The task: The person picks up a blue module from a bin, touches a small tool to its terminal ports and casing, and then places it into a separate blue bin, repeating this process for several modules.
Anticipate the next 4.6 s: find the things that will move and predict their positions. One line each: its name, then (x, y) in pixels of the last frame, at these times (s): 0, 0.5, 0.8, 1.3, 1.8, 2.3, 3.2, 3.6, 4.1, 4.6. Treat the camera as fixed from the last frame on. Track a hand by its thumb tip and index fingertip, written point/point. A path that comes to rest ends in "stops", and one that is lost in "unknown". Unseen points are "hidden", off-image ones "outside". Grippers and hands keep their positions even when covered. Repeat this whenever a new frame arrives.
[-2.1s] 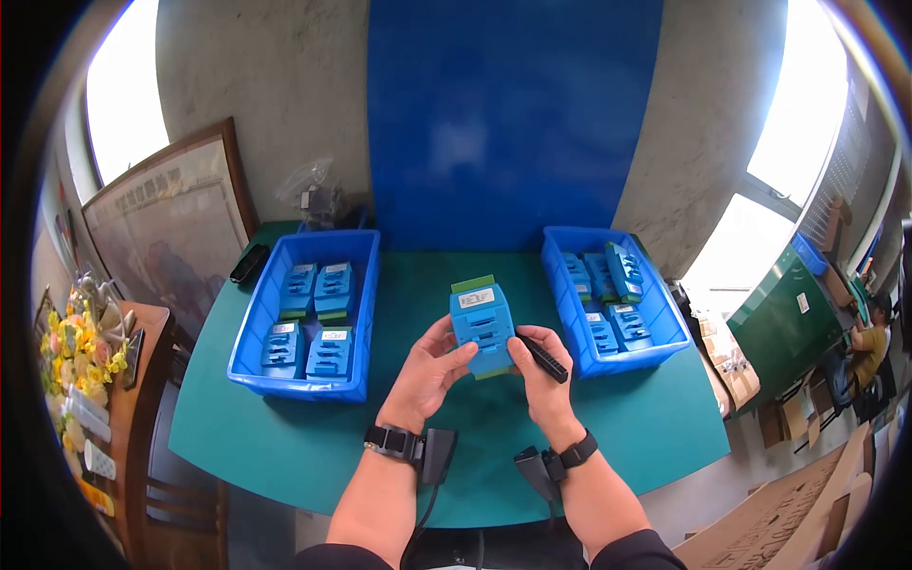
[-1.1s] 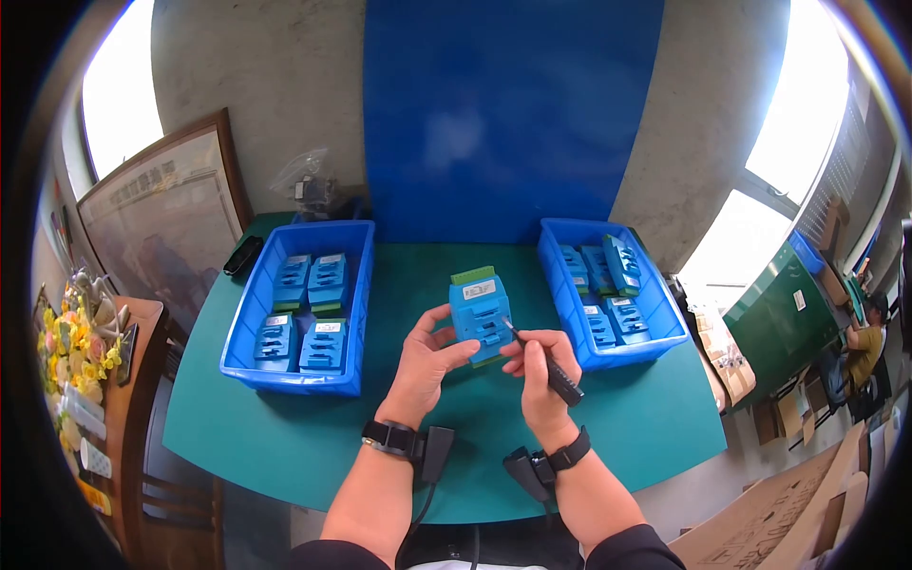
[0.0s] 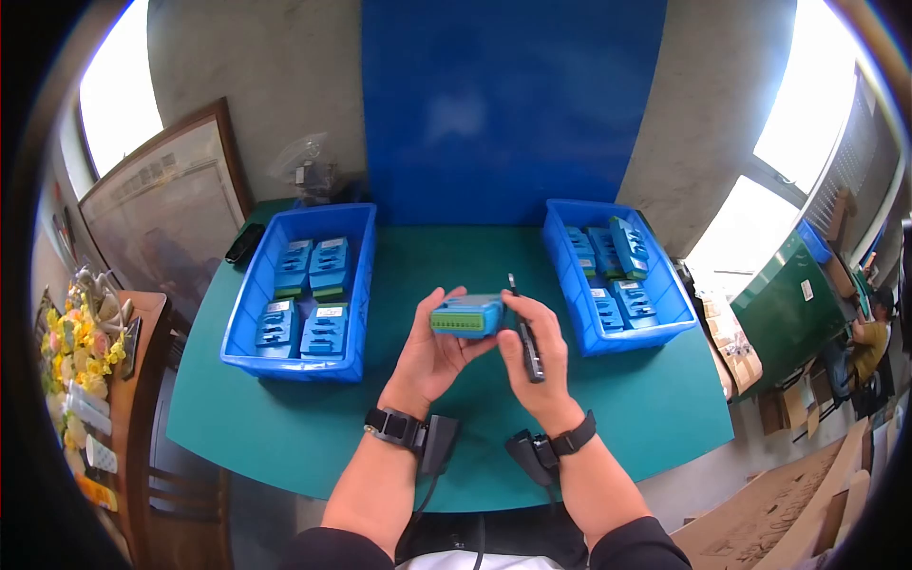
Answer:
small black hand tool: (527, 339) (546, 352) (555, 340) (561, 332) (547, 348) (547, 331) (592, 348) (545, 343) (529, 336) (524, 332)
blue module with green terminals: (466, 315) (445, 295) (448, 294) (449, 291) (448, 296) (450, 305) (529, 320) (364, 207) (300, 238) (290, 249)
left hand: (435, 288)/(472, 289) (437, 296)/(427, 275) (440, 298)/(438, 280) (453, 311)/(436, 274) (456, 323)/(433, 274) (444, 303)/(454, 289) (554, 336)/(501, 313) (382, 213)/(322, 183) (307, 258)/(278, 223) (608, 203)/(572, 193)
right hand: (503, 330)/(513, 303) (519, 331)/(497, 341) (536, 318)/(514, 325) (543, 312)/(524, 320) (513, 329)/(501, 338) (524, 313)/(527, 290) (588, 310)/(575, 304) (528, 314)/(513, 320) (517, 312)/(511, 317) (514, 309)/(504, 319)

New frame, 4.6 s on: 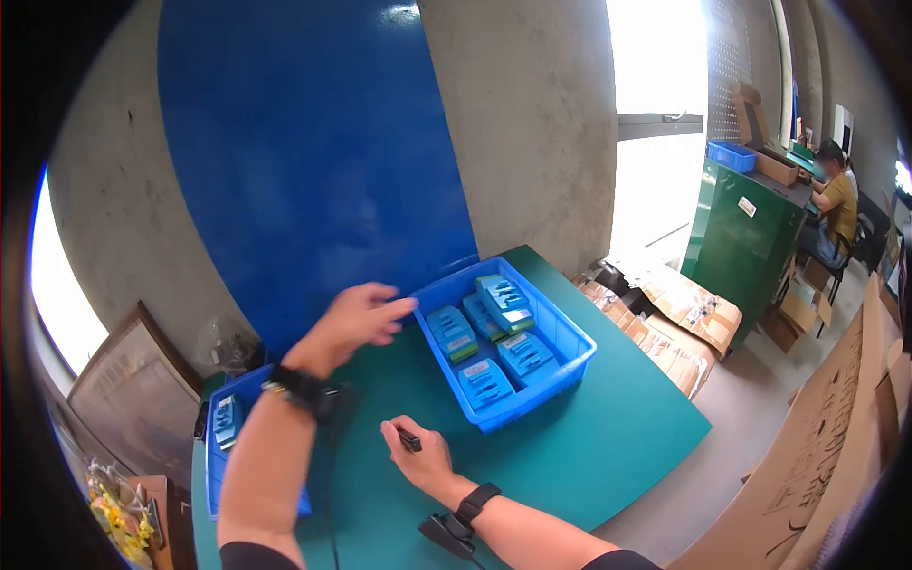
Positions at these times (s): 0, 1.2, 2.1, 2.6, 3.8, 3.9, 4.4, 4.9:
small black hand tool: (408, 439) (422, 444) (411, 477) (410, 450) (414, 448) (413, 449) (417, 444) (402, 447)
blue module with green terminals: (503, 302) (352, 434) (348, 436) (338, 424) (352, 423) (351, 423) (351, 413) (341, 429)
left hand: (411, 300)/(394, 298) (324, 440)/(345, 439) (322, 441)/(336, 437) (326, 445)/(327, 426) (332, 444)/(333, 430) (330, 444)/(333, 430) (320, 439)/(342, 427) (326, 443)/(319, 422)
right hand: (385, 426)/(388, 433) (388, 432)/(390, 416) (381, 460)/(387, 453) (374, 435)/(381, 419) (374, 440)/(381, 427) (374, 440)/(381, 427) (381, 439)/(388, 422) (382, 433)/(371, 417)

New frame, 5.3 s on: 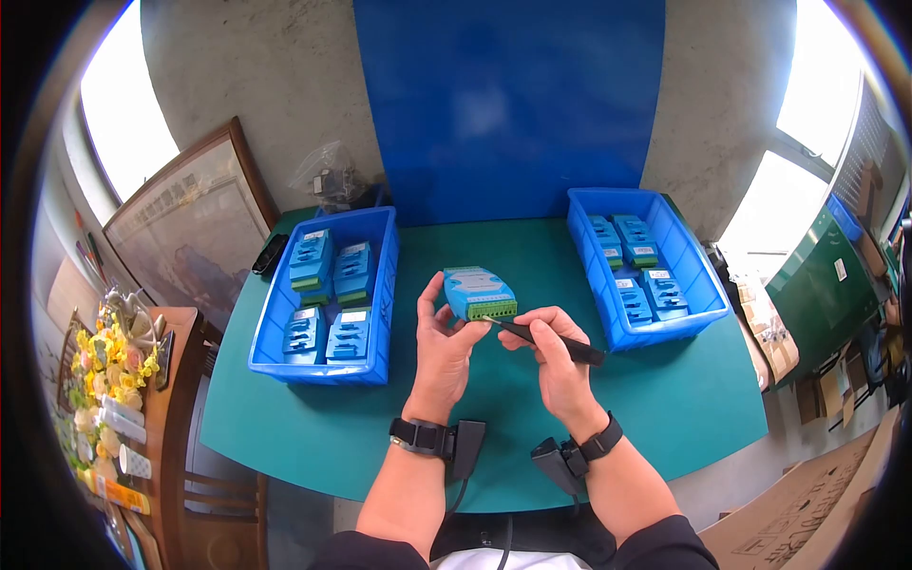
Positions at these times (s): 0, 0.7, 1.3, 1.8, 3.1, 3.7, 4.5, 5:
small black hand tool: (553, 341) (579, 334) (554, 339) (585, 339) (570, 342) (576, 342) (580, 326) (548, 355)
blue module with green terminals: (479, 294) (475, 291) (485, 299) (470, 269) (361, 256) stops
blue module with green terminals: (633, 301) (633, 301) (633, 301) (633, 301) (633, 301) (651, 287) (518, 312) (478, 305)
left hand: (487, 324)/(444, 276) (498, 337)/(436, 267) (452, 293)/(481, 324) (471, 288)/(457, 259) (636, 297)/(630, 275) (639, 286)/(643, 258) (501, 311)/(505, 307) (451, 294)/(462, 295)
right hand: (538, 322)/(520, 322) (567, 313)/(551, 323) (520, 325)/(536, 304) (555, 305)/(553, 306) (532, 319)/(539, 306) (536, 316)/(541, 306) (549, 301)/(550, 296) (530, 335)/(515, 335)

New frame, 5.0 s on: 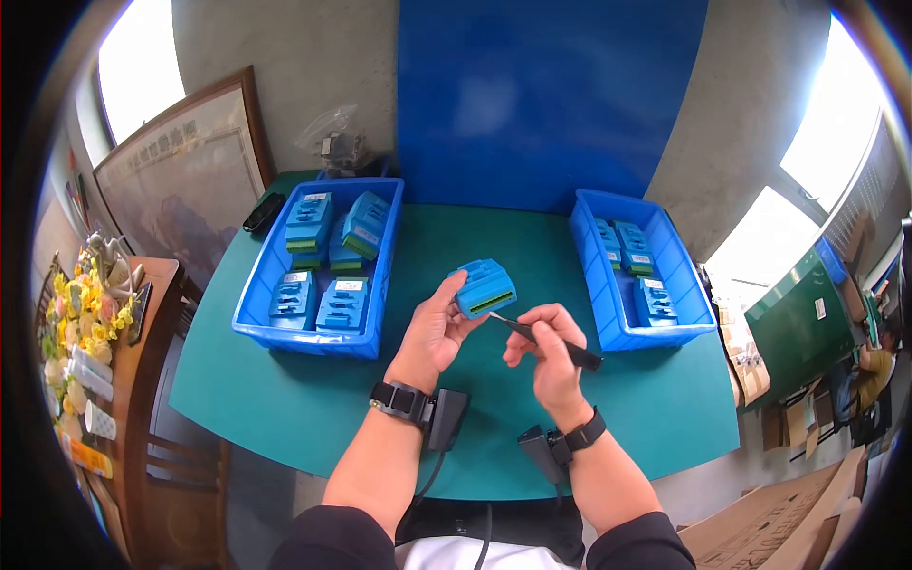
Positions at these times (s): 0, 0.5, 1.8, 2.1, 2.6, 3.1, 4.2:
small black hand tool: (554, 343) (568, 334) (591, 337) (577, 341) (587, 336) (589, 323) (572, 328)
blue module with green terminals: (484, 288) (485, 290) (502, 290) (503, 290) (502, 289) (540, 283) (472, 278)
left hand: (460, 273)/(468, 276) (468, 278)/(474, 282) (511, 322)/(501, 282) (510, 320)/(499, 279) (505, 325)/(503, 281) (483, 293)/(482, 280) (469, 279)/(461, 257)
right hand: (539, 322)/(523, 320) (554, 312)/(540, 312) (571, 303)/(565, 295) (555, 307)/(548, 305) (560, 307)/(564, 293) (552, 304)/(576, 282) (550, 306)/(534, 307)

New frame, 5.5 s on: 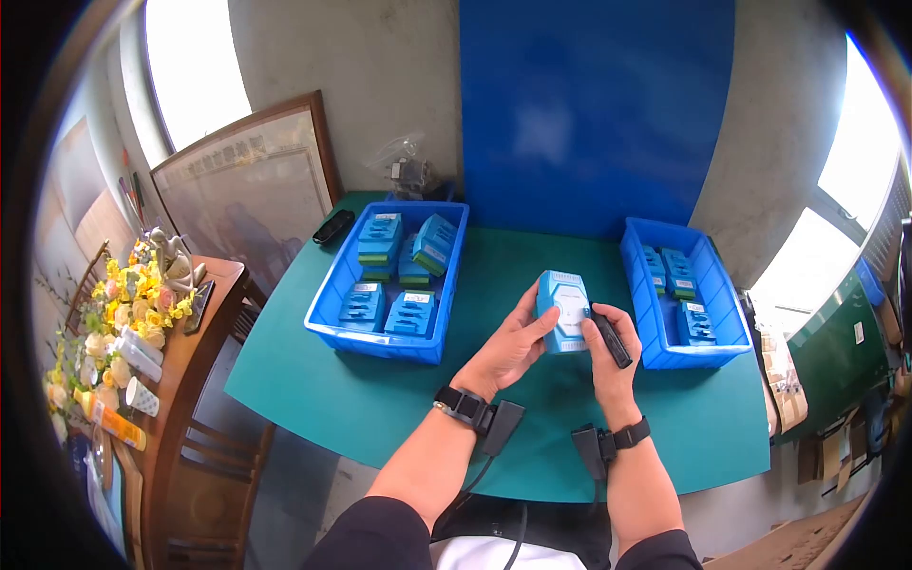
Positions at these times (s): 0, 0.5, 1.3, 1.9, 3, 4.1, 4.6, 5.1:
blue module with green terminals: (564, 311) (403, 255) (353, 299) stops
blue module with green terminals: (695, 323) (695, 323) (695, 323) (700, 326) (574, 312) (536, 303) (571, 317) (580, 313)
left hand: (559, 307)/(548, 277) (428, 289)/(393, 218) (683, 299)/(662, 278) (693, 325)/(692, 311) (556, 295)/(539, 292) (523, 300)/(528, 299) (568, 337)/(558, 292) (527, 294)/(582, 334)
right hand: (589, 323)/(595, 310) (600, 321)/(601, 316) (583, 327)/(588, 319) (565, 333)/(565, 327) (607, 314)/(604, 312) (611, 329)/(604, 329) (600, 313)/(597, 303) (603, 320)/(612, 305)

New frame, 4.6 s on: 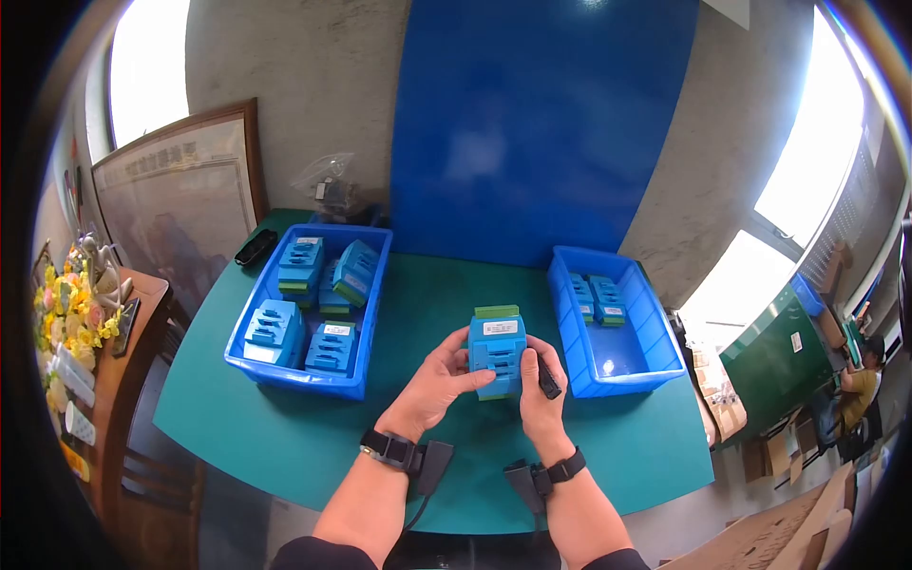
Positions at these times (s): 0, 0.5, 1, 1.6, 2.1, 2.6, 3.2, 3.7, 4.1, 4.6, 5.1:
small black hand tool: (546, 378) (549, 377) (544, 384) (556, 382) (557, 376) (558, 382) (581, 375) (542, 377) (540, 377) (535, 386) (529, 374)
blue module with green terminals: (497, 352) (506, 350) (468, 344) (464, 337) (464, 336) (505, 379) (501, 373) (351, 322) (354, 335) (374, 339) (374, 339)
blue module with green terminals: (581, 298) (581, 298) (581, 298) (581, 298) (581, 298) (581, 298) (581, 298) (581, 298) (581, 298) (584, 308) (603, 315)
left hand: (495, 375)/(483, 326) (451, 331)/(509, 368) (456, 345)/(451, 317) (459, 356)/(446, 313) (470, 364)/(451, 311) (496, 415)/(501, 339) (505, 394)/(482, 321) (347, 356)/(326, 281) (373, 324)/(343, 270) (608, 316)/(607, 292) (610, 314)/(615, 300)
right hand: (528, 349)/(524, 337) (532, 358)/(541, 341) (544, 365)/(518, 362) (553, 361)/(532, 370) (553, 356)/(535, 364) (535, 362)/(536, 358) (563, 350)/(563, 344) (527, 359)/(527, 357) (525, 360)/(528, 357) stops

